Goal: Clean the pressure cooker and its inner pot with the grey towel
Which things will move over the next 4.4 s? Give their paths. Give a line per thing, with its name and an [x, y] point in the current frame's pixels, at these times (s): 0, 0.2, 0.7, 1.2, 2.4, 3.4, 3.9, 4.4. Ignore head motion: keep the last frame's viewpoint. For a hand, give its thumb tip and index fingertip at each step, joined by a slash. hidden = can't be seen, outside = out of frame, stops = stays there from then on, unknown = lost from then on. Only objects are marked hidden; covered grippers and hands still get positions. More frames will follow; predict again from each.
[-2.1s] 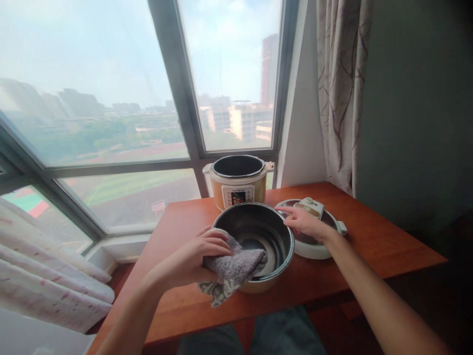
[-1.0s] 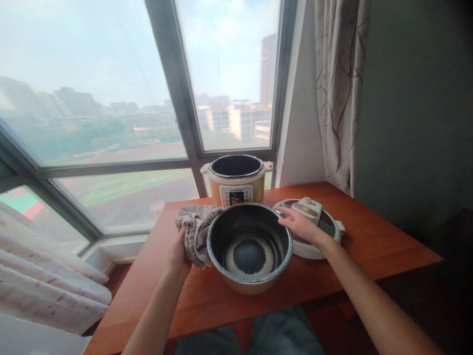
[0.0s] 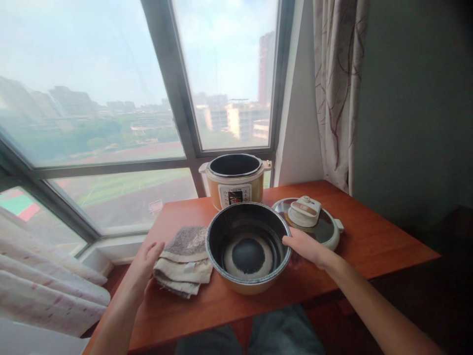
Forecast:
grey patterned towel: [185, 261] [189, 260] [232, 274] [229, 266] stops
inner pot with black lining: [248, 248] [251, 248] [275, 222] [245, 146] [234, 160] [235, 168] [237, 172] [237, 173]
gold and white pressure cooker body: [236, 183] [236, 183] [236, 183] [236, 183] [236, 183] [232, 188] [235, 193] [232, 197]
left hand: [165, 242]/[163, 242] [179, 256]/[177, 253] [216, 254]/[211, 260] [202, 133]/[202, 153] [215, 161]/[211, 162] [215, 175]/[214, 177] [216, 177]/[215, 177] [199, 174]/[199, 170]
right hand: [281, 244]/[280, 243] [285, 246]/[282, 243] [311, 219]/[313, 221] [285, 147]/[282, 152] unknown

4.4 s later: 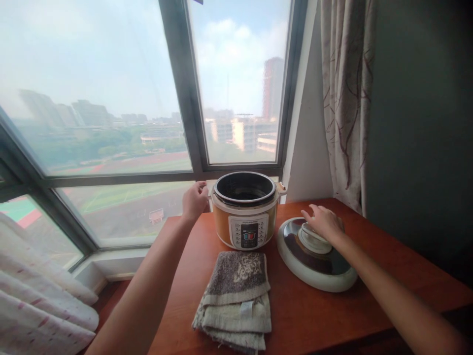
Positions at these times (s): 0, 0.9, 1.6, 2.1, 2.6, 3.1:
pressure cooker lid: [316, 252] [331, 253] [276, 183] [239, 187] stops
left hand: [206, 189]/[206, 185] [213, 189]/[214, 193] [212, 191]/[212, 196] [205, 177]/[211, 187] [214, 181]/[213, 189] [214, 183]/[213, 189]
right hand: [303, 210]/[309, 208] [322, 224]/[326, 221] [269, 158]/[277, 154] [229, 167]/[240, 166] stops

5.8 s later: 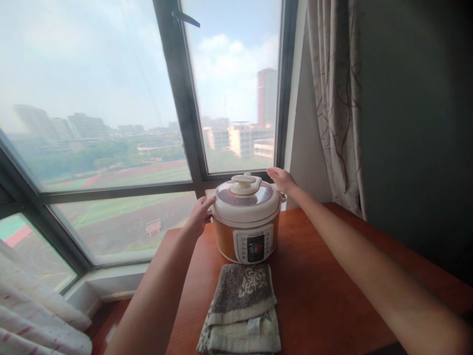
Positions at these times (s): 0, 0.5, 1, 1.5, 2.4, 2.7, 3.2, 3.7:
grey patterned towel: [242, 309] [242, 309] [242, 309] [242, 309] [242, 309] [242, 309] [247, 319] [242, 310]
pressure cooker lid: [246, 197] [246, 197] [246, 197] [261, 195] [302, 198] stops
gold and white pressure cooker body: [247, 231] [247, 231] [247, 231] [260, 229] [301, 231] stops
right hand: [267, 169]/[266, 173] [303, 173]/[299, 181] [278, 187]/[277, 195] [289, 186]/[291, 192] [331, 188]/[330, 193] [341, 191]/[337, 193] [330, 259]/[328, 247] [271, 304]/[258, 285]

